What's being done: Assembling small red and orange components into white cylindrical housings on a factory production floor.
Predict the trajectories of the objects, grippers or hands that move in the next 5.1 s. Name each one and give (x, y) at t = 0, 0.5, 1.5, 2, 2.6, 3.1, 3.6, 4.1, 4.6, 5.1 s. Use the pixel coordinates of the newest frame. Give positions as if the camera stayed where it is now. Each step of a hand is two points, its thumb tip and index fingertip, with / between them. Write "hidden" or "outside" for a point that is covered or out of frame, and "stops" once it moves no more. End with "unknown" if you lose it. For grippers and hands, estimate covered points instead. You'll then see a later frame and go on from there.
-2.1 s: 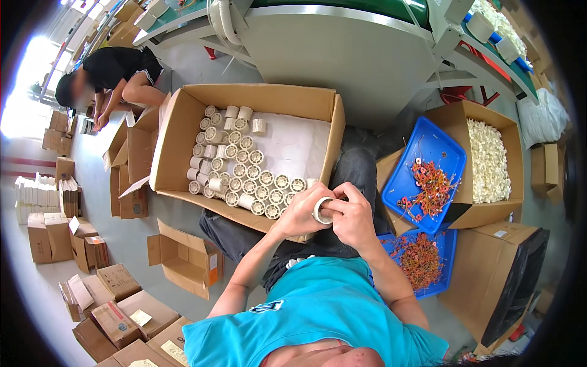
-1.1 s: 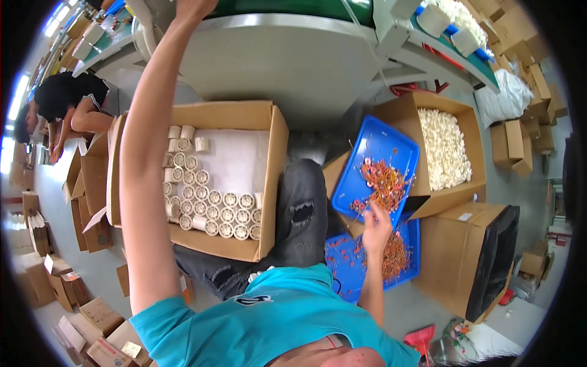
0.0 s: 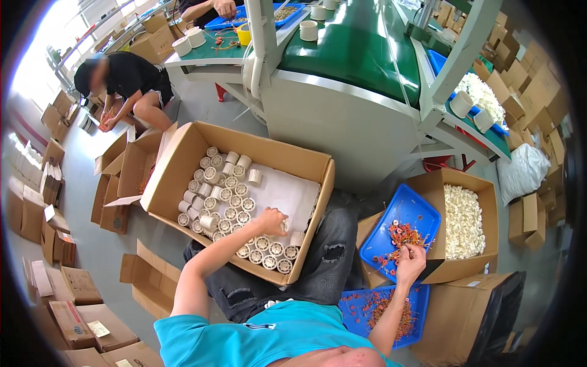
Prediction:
white cylindrical housing: (283, 225) (289, 223) (313, 256) (307, 250) (302, 236) (303, 236) (316, 244) (312, 241) (311, 245) (311, 247)
red component with orange wires: hidden (408, 243) (336, 245) (330, 243) (329, 244) (322, 246) hidden hidden hidden hidden
left hand: (286, 238)/(284, 220) (290, 241)/(299, 215) (317, 277)/(319, 254) (310, 264)/(312, 242) (310, 242)/(306, 220) (307, 243)/(304, 221) (313, 248)/(317, 229) (316, 249)/(315, 229) stops
right hand: (405, 249)/(409, 245) (407, 245)/(409, 239) (338, 249)/(340, 239) (333, 248)/(334, 240) (339, 250)/(342, 240) (331, 252)/(332, 242) (311, 247)/(312, 238) (308, 247)/(310, 236) stops

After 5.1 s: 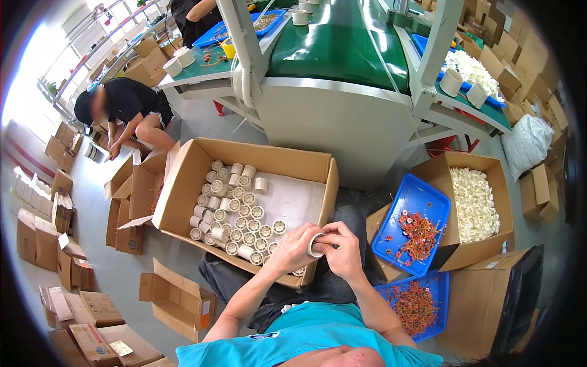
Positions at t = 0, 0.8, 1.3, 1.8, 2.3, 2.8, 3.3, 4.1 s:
white cylindrical housing: (316, 245) (323, 247) (321, 248) (317, 250) (322, 235) (296, 54) (295, 43) (293, 31)
left hand: (321, 249)/(322, 232) (316, 252)/(327, 232) (319, 251)/(327, 234) (323, 256)/(323, 240) (326, 240)/(328, 222) (306, 65)/(292, 42) (296, 73)/(287, 55) (300, 239)/(309, 233)
right hand: (316, 246)/(315, 238) (322, 247)/(321, 241) (323, 248)/(322, 243) (319, 248)/(316, 243) (323, 234)/(322, 229) (376, 226)/(380, 216) (392, 248)/(396, 242) (391, 241)/(394, 234)

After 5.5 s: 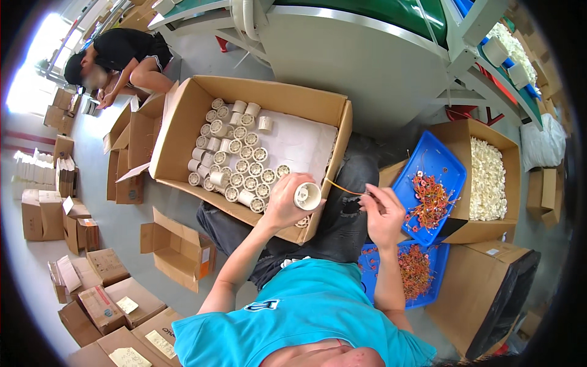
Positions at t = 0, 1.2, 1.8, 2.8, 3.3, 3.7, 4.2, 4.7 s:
white cylindrical housing: (307, 195) (323, 200) (325, 202) (324, 203) (315, 202) (315, 198) (316, 197) outside
left hand: (319, 204)/(312, 182) (327, 202)/(328, 184) (329, 204)/(331, 186) (321, 206)/(329, 188) (317, 200)/(320, 185) (316, 196)/(319, 181) (317, 197)/(322, 181) (322, 10)/outside
right hand: (364, 197)/(365, 188) (320, 202)/(322, 193) (324, 203)/(323, 194) (319, 205)/(320, 196) (311, 203)/(310, 195) (313, 200)/(312, 192) (316, 197)/(314, 190) (374, 196)/(380, 184)

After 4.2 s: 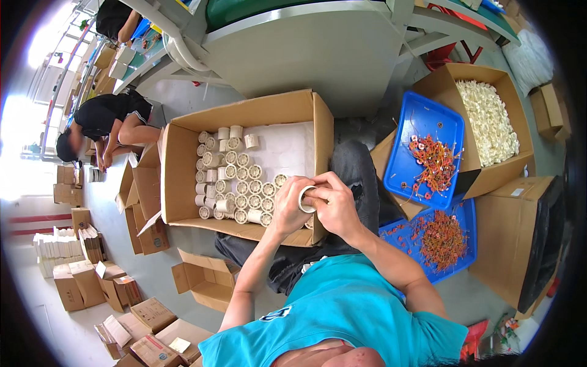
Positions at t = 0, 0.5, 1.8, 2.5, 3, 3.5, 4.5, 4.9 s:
white cylindrical housing: (308, 199) (233, 15) hidden hidden hidden hidden hidden hidden
white cylindrical housing: (281, 181) (281, 181) (269, 187) (299, 209) (302, 206) (306, 207) (316, 208) (318, 209)
red component with orange wires: hidden hidden (432, 173) (338, 191) (349, 187) (334, 203) hidden hidden
left hand: (314, 197)/(311, 182) (251, 21)/(229, 12) (289, 175)/(281, 155) (325, 227)/(314, 198) (326, 207)/(305, 190) unknown
right hand: (309, 199)/(305, 193) (371, 179)/(373, 165) (440, 175)/(439, 165) (347, 196)/(341, 185) (369, 189)/(371, 176) (348, 202)/(346, 191) (323, 209)/(320, 200) (323, 208)/(319, 200)

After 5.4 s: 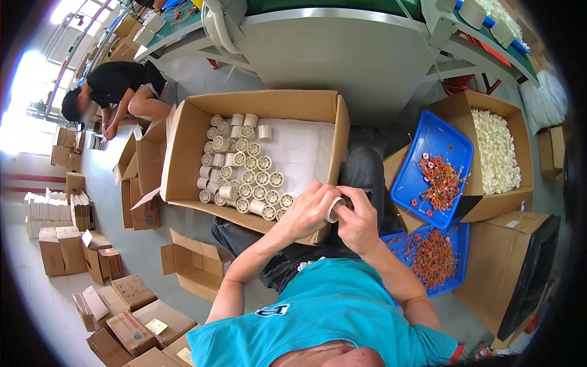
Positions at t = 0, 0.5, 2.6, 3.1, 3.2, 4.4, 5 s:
white cylindrical housing: (335, 209) (333, 210) hidden hidden hidden outside outside
white cylindrical housing: (265, 132) (265, 132) (265, 132) (265, 132) (264, 134) (254, 159) (225, 248)
red component with orange wires: hidden hidden hidden hidden hidden (325, 193) (270, 238)
left hand: (331, 210)/(338, 195) (328, 210)/(337, 193) (265, 173)/(230, 143) (336, 25)/(339, 16) (285, 84)/(282, 72) (248, 159)/(258, 149) (251, 250)/(239, 233)
right hand: (338, 209)/(332, 200) (335, 210)/(330, 201) (415, 190)/(417, 185) (423, 185)/(427, 175) (420, 190)/(423, 181) (339, 195)/(339, 183) (275, 241)/(271, 232)

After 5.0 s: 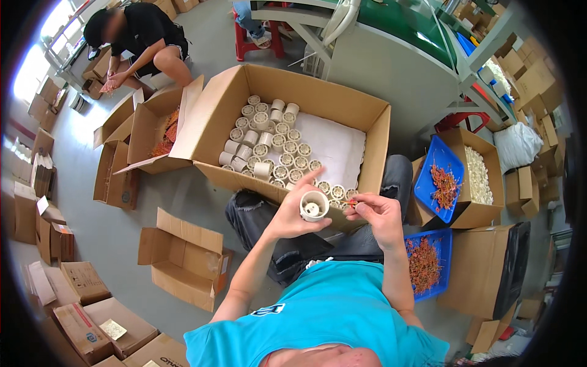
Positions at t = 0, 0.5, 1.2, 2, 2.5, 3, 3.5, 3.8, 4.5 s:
white cylindrical housing: (314, 206) (325, 211) (332, 181) (345, 184) (355, 183) (376, 179) (393, 66) outside outside
red component with orange wires: (350, 203) (356, 178) (362, 175) hidden hidden hidden hidden hidden hidden
left hand: (327, 216)/(322, 194) (334, 218)/(330, 195) (340, 190)/(328, 169) (342, 195)/(342, 170) (360, 191)/(356, 171) (377, 191)/(377, 172) (397, 80)/(390, 58) (384, 7)/outside (307, 127)/(302, 113)
right hand: (357, 205)/(351, 197) (367, 179)/(367, 171) (370, 184)/(369, 171) (345, 188)/(341, 178) (358, 185)/(355, 178) (374, 182)/(373, 174) (421, 170)/(421, 163) (418, 200)/(422, 195) (415, 191)/(419, 183)

